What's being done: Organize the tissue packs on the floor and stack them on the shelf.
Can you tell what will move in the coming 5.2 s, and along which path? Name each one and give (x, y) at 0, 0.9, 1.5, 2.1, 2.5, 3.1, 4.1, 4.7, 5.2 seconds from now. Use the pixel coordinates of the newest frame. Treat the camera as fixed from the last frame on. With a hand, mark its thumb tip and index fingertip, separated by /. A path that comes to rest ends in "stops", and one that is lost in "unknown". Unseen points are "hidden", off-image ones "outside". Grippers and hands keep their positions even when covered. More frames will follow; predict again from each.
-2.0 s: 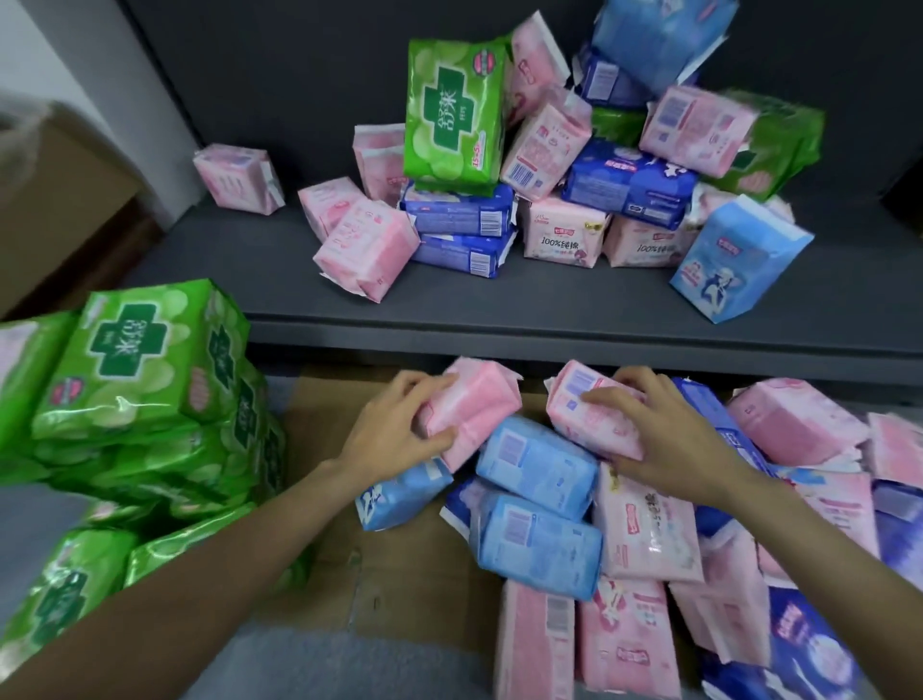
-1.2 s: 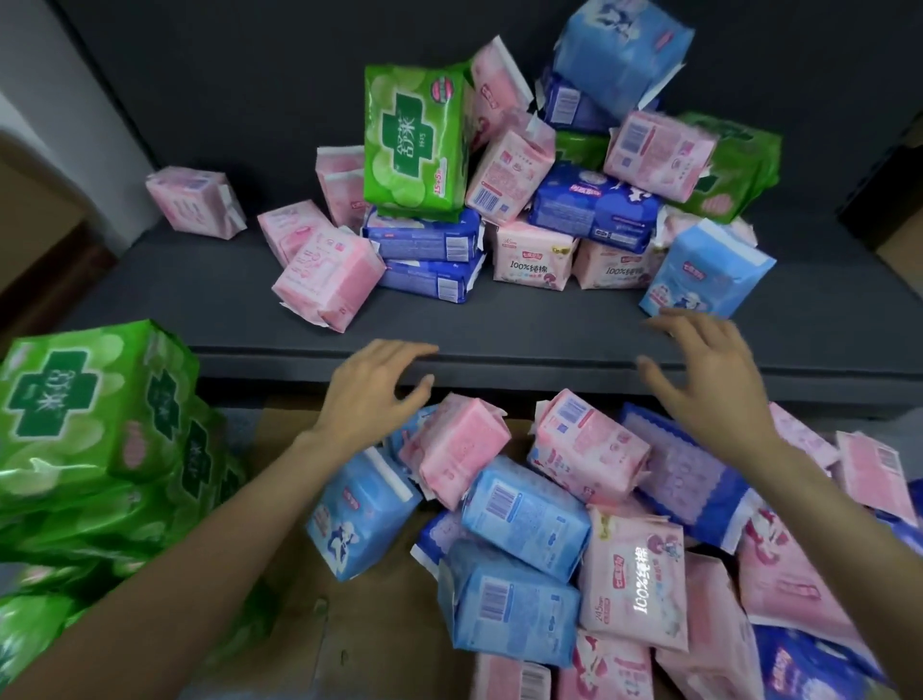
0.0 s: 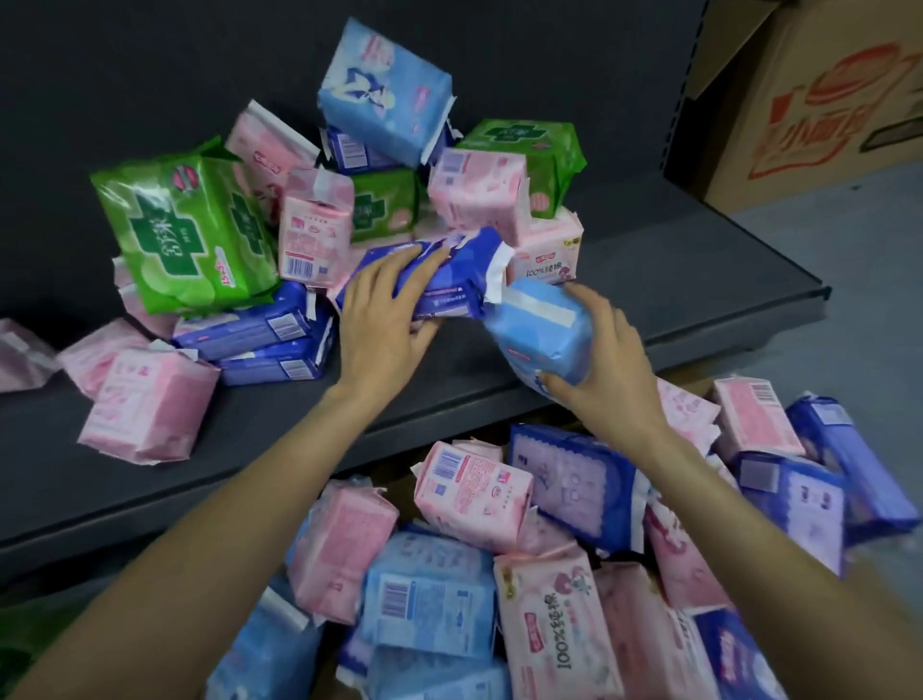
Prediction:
dark blue tissue pack: (428, 277) (750, 393) (780, 413) (735, 409) stops
light blue tissue pack: (541, 332) (811, 354) (786, 362) (809, 368) (823, 372) stops
light blue tissue pack: (385, 92) (385, 92) (385, 92) (420, 179) (431, 217) (564, 455) (517, 501) stops
pink tissue pack with cartoon: (480, 192) (480, 192) (480, 192) (495, 199) (527, 221) (637, 339) (624, 435) stops
pink tissue pack with barcode: (316, 231) (316, 231) (316, 231) (316, 231) (316, 231) (316, 231) (316, 231) (388, 235) (374, 325)
pale pink cotton tissue pack: (466, 282) (466, 282) (466, 282) (466, 282) (466, 282) (466, 282) (466, 282) (465, 284) (514, 318)
left hand: (436, 310)/(432, 246) (692, 398)/(750, 383) (753, 415)/(750, 380) (432, 219)/(434, 140) (411, 239)/(445, 191) (558, 489)/(558, 402) (470, 383)/(470, 347) (413, 262)/(373, 183) (411, 365)/(343, 295)
right hand: (540, 374)/(566, 287) (809, 386)/(880, 318) (805, 361)/(817, 334) (502, 213)/(508, 139) (523, 237)/(537, 161) (636, 389)/(645, 313) (572, 384)/(569, 331) (474, 302)/(455, 235) (499, 337)/(523, 270)

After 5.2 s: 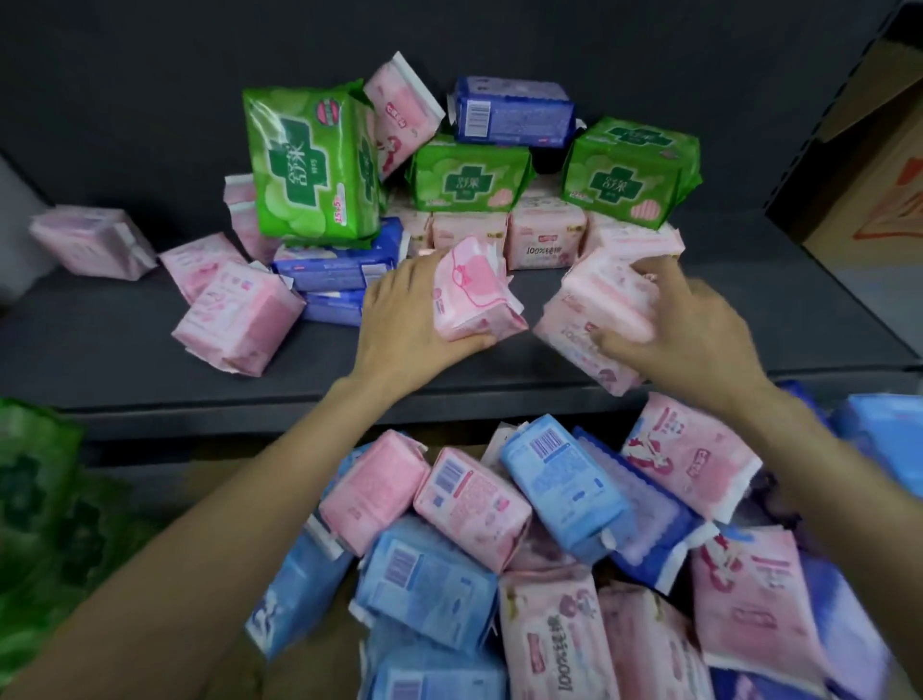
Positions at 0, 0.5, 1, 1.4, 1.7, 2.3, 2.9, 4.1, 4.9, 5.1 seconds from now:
light blue tissue pack: (565, 485) (565, 485) (565, 485) (569, 513) (570, 516) (561, 546) stops
pink tissue pack with barcode: (473, 290) (473, 431) (476, 443) (434, 445) stops
pale pink cotton tissue pack: (601, 318) (677, 447) (686, 534) (676, 598) (640, 611) (655, 639) stops
pale pink cotton tissue pack: (457, 288) (457, 288) (457, 288) (457, 288) (457, 288) (470, 311) (459, 315) (466, 507) (443, 530) (435, 526)
pale pink cotton tissue pack: (635, 242) (635, 242) (635, 242) (635, 242) (635, 242) (635, 242) (604, 281) (526, 437) stops
left hand: (499, 338)/(447, 255) (488, 430)/(485, 383) (465, 439)/(483, 394) (601, 581)/(599, 495) (593, 570)/(594, 502) (507, 352)/(502, 264) (494, 342)/(498, 264) (501, 568)/(503, 448) (496, 499)/(481, 460) (502, 421)/(492, 402)
right hand: (596, 330)/(635, 270) (682, 463)/(707, 387) (709, 579)/(694, 482) (742, 669)/(663, 564) (667, 684)/(616, 547) (610, 341)/(601, 287) (623, 310)/(624, 249) (535, 473)/(517, 388) (539, 458)/(524, 412) (581, 432)/(560, 394)

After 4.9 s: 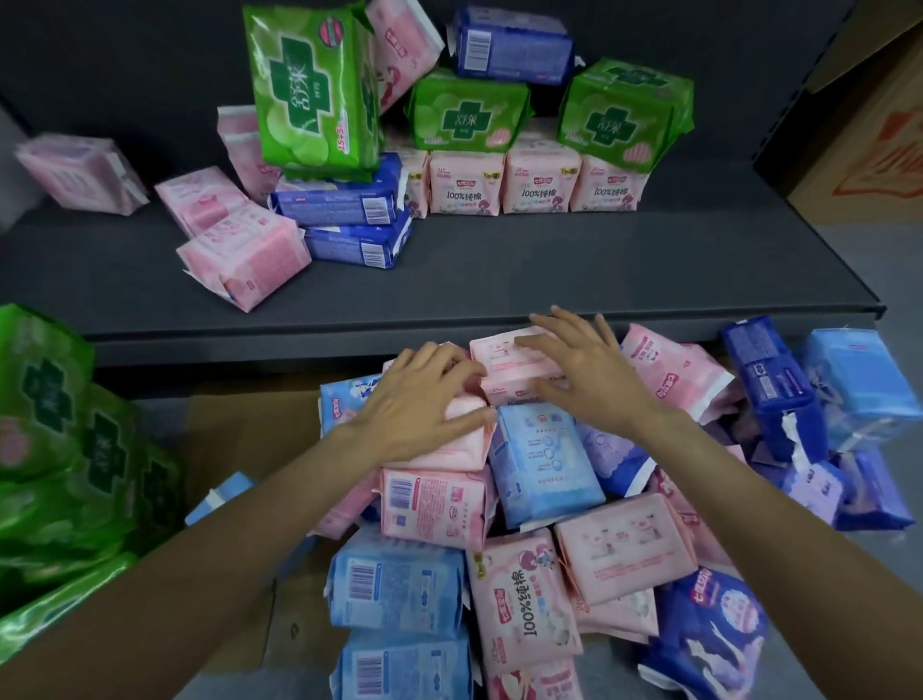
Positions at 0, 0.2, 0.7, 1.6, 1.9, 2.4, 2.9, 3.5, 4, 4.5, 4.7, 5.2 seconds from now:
green tissue pack: (467, 113) (467, 113) (467, 113) (483, 113) (502, 124) (530, 245) (512, 219) (183, 308) outside outside outside outside
green tissue pack: (625, 114) (625, 114) (625, 114) (586, 146) (619, 154) (650, 279) (663, 246) (406, 327) (66, 691) outside outside outside
left hand: (492, 404)/(478, 378) (500, 333)/(489, 322) (519, 180)/(527, 134) (474, 107)/(481, 90) (499, 106)/(500, 98) (542, 201)/(540, 191) (522, 247)/(477, 147) (229, 346)/(113, 213) outside outside outside outside
right hand: (531, 376)/(518, 335) (569, 349)/(551, 316) (628, 161)/(628, 109) (582, 175)/(618, 121) (613, 170)/(658, 106) (644, 290)/(685, 245) (663, 260)/(714, 213) (430, 386)/(412, 265) outside/(89, 535) outside outside/(9, 602) outside

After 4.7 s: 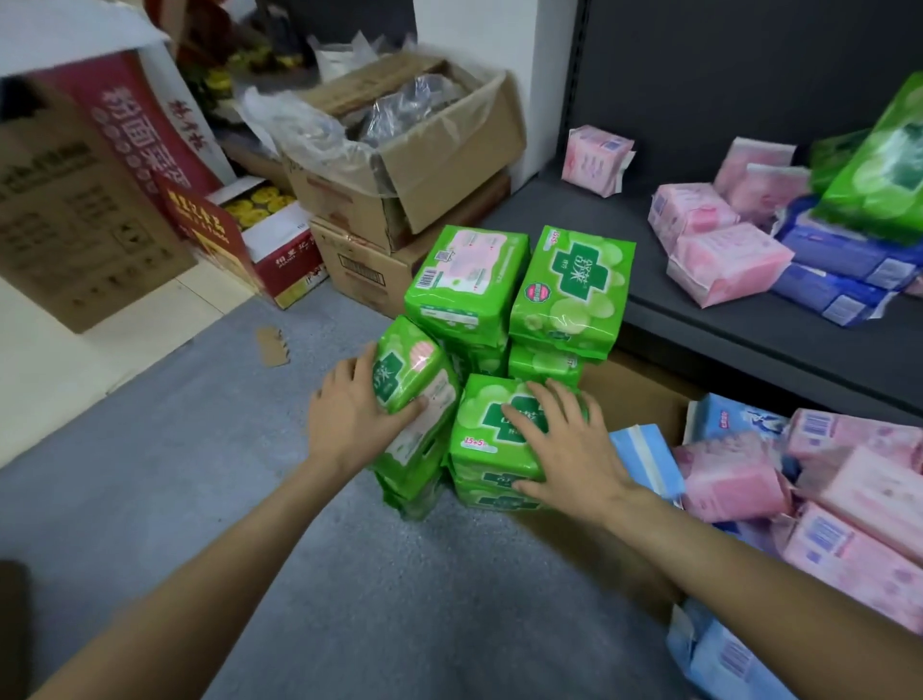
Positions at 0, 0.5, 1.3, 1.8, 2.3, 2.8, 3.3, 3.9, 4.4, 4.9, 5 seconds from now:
green tissue pack: (511, 430) (510, 430) (566, 411) hidden hidden hidden hidden hidden hidden hidden hidden
dark blue tissue pack: (848, 251) (848, 251) (848, 251) (859, 252) outside outside outside outside outside outside outside
dark blue tissue pack: (829, 293) (829, 293) (829, 293) (829, 293) (829, 293) (829, 293) (829, 293) (829, 293) (829, 293) (829, 293) (838, 276)
left hand: (425, 395)/(370, 342) (449, 422)/(418, 379) (910, 306)/(901, 250) (804, 309)/(860, 239) outside/(922, 250) outside outside outside outside (880, 324)/outside (856, 313)/(901, 251)
right hand: (519, 507)/(521, 419) (527, 468)/(515, 413) outside outside outside outside outside outside outside outside outside

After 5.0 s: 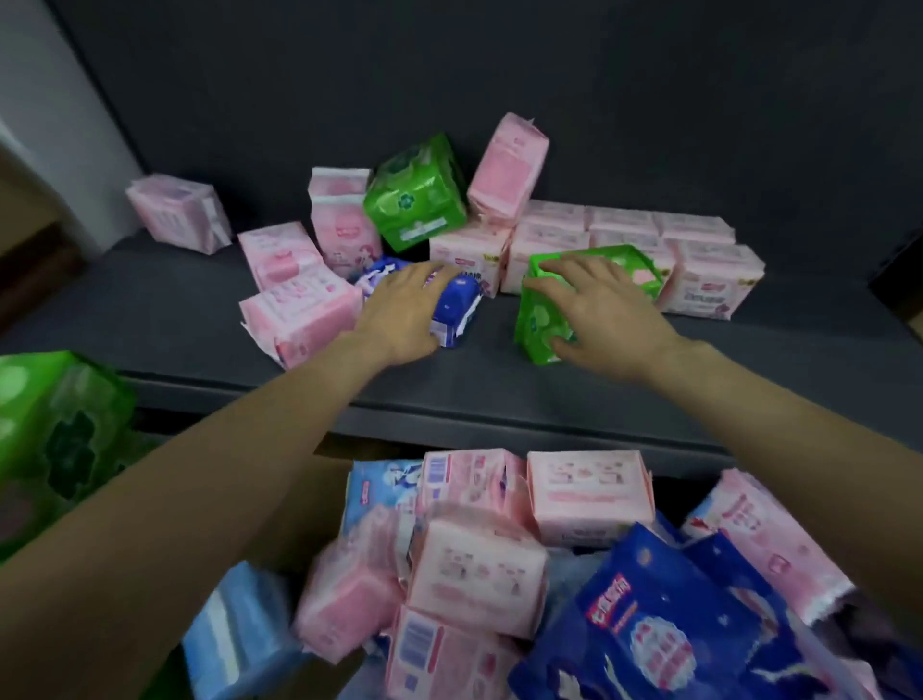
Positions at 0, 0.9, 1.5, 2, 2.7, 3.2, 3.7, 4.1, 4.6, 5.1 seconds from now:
dark blue tissue pack: (421, 299) (418, 290) (623, 308) outside outside outside hidden hidden hidden hidden
pink tissue pack with cartoon: (508, 167) (511, 173) (784, 399) outside outside outside outside hidden hidden hidden
large green tissue pack: (588, 300) (588, 300) (588, 300) (588, 300) (588, 300) (588, 300) (588, 300) (601, 302) (564, 311) (544, 279)
left hand: (438, 336)/(451, 265) (455, 325)/(447, 261) (629, 356)/(594, 277) outside outside outside (599, 357)/(600, 300) (478, 247)/(476, 194) (430, 235)/(415, 162) (433, 245)/(378, 166)
right hand: (557, 343)/(535, 284) (520, 191)/(488, 160) (766, 412)/(853, 338) outside outside outside (764, 413)/(757, 374) (593, 339)/(574, 240) (521, 329)/(543, 234) (519, 239)/(581, 190)

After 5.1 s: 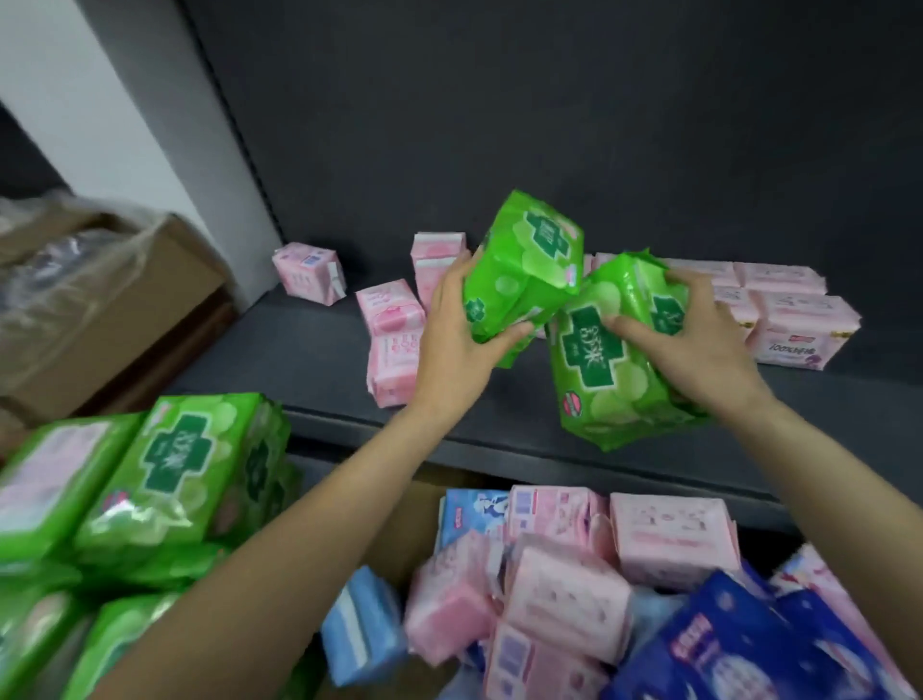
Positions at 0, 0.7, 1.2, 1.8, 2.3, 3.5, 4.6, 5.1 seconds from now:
large green tissue pack: (627, 349) outside outside outside outside hidden hidden hidden
green tissue pack: (522, 268) (379, 555) outside outside outside hidden hidden hidden
pale pink cotton tissue pack: (548, 314) (548, 314) (548, 314) (548, 314) (548, 314) (548, 314) (552, 317) (444, 508)
pale pink cotton tissue pack: (620, 313) (620, 313) (620, 313) (620, 313) (620, 313) (620, 313) (624, 340) (517, 490)
left hand: (530, 323)/(485, 260) outside/(229, 570) outside outside outside (533, 396)/(536, 364) (568, 347)/(529, 295) (476, 509)/(435, 456)
right hand: (605, 316)/(660, 269) outside/(480, 560) outside outside outside (685, 435)/(673, 410) (614, 368)/(657, 311) (516, 523)/(509, 421)

